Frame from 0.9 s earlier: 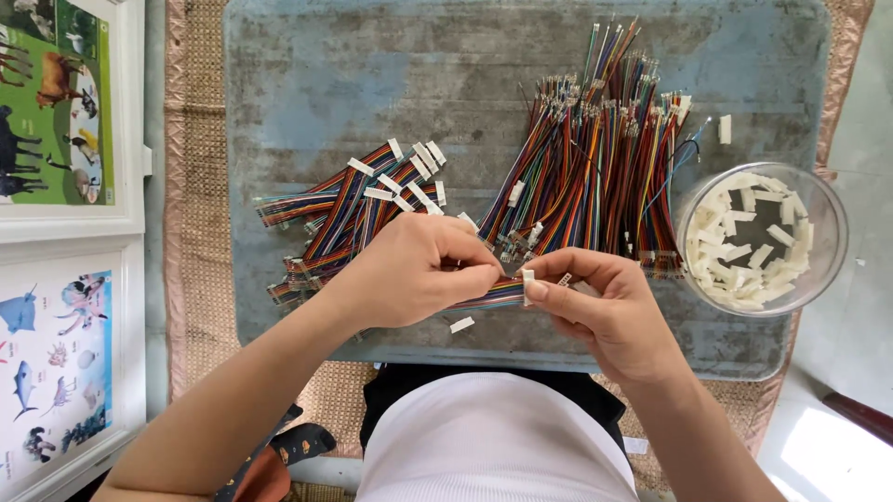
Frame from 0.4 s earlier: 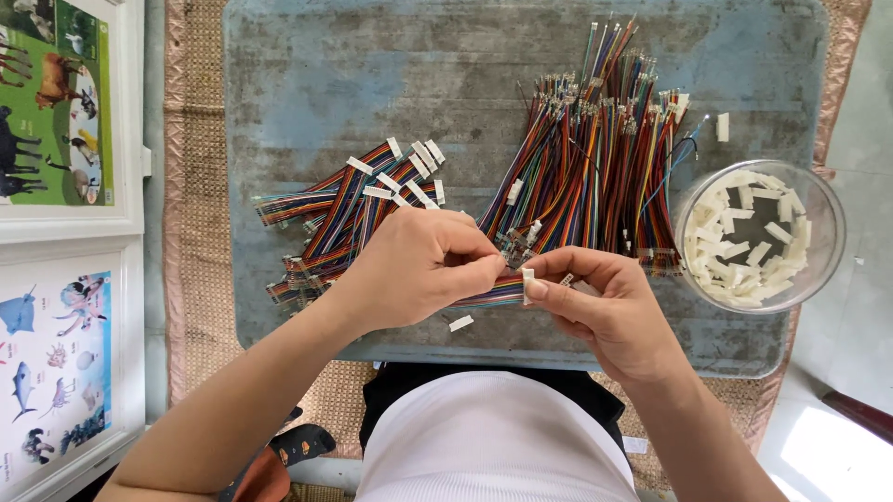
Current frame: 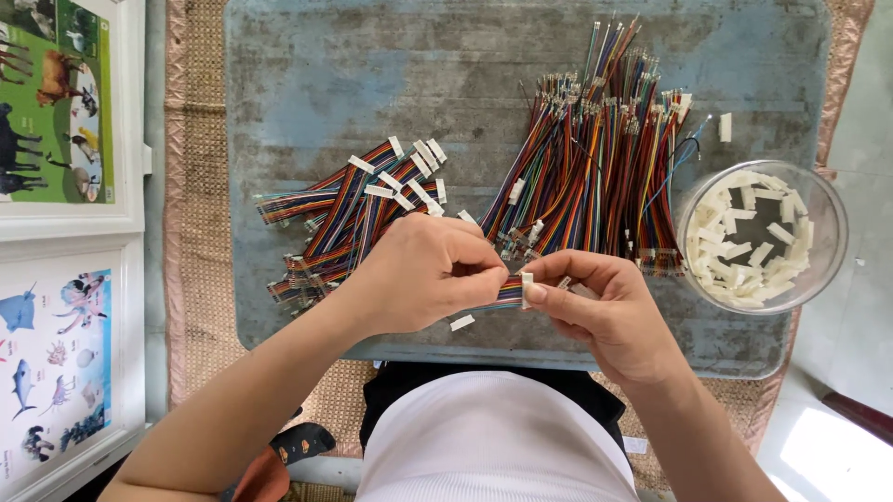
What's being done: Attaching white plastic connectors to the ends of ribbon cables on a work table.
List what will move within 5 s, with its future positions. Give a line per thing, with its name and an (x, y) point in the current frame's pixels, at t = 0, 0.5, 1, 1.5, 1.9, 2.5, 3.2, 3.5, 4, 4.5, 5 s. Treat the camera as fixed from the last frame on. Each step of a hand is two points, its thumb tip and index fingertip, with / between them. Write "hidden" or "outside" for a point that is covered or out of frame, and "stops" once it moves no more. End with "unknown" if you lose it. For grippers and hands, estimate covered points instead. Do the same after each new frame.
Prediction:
rainbow ribbon cable: (502, 291) (491, 277) (474, 281) (481, 281) (475, 296) (480, 290) (378, 261) stops
white plastic connector: (527, 289) (523, 276) (508, 273) (510, 281) (500, 297) (505, 290) (417, 206) stops
rainbow ribbon cable: hidden hidden hidden hidden hidden hidden hidden (546, 192) (526, 182) (496, 223) (497, 317)
white plastic connector: (565, 283) (559, 277) (544, 274) (545, 280) (536, 292) (541, 287) (692, 290) hidden hidden hidden (573, 276)
left hand: (503, 275)/(495, 293) (510, 283)/(497, 296) (488, 291)/(474, 306) (491, 284)/(476, 292) (480, 301)/(463, 310) (484, 296)/(469, 305) (573, 264)/(534, 263) (527, 248)/(513, 273) (537, 297)/(548, 231) (509, 204)/(527, 203) (555, 280)/(559, 277)
right hand: (531, 294)/(526, 281) (521, 277)/(521, 264) (510, 277)/(509, 269) (509, 283)/(506, 273) (501, 303)/(499, 294) (506, 295)/(504, 288) (681, 219)/(655, 224) (592, 250)/(561, 256) (535, 291)/(527, 282) (523, 311)/(522, 318) (575, 239)/(551, 249)

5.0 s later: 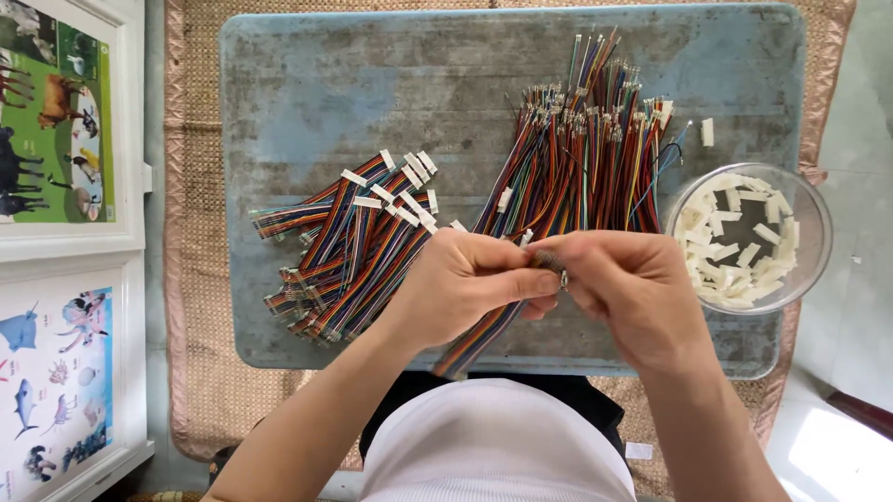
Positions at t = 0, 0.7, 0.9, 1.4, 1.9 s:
rainbow ribbon cable: (491, 321) (488, 314) (489, 310) (488, 317) (472, 297)
left hand: (546, 283)/(550, 280) (535, 266)/(546, 271) (536, 272)/(547, 274) (541, 283)/(551, 282) (513, 266)/(525, 265)
right hand: (565, 242)/(542, 253) (551, 232)/(536, 261) (550, 231)/(531, 269) (552, 244)/(524, 249) (559, 275)/(535, 245)

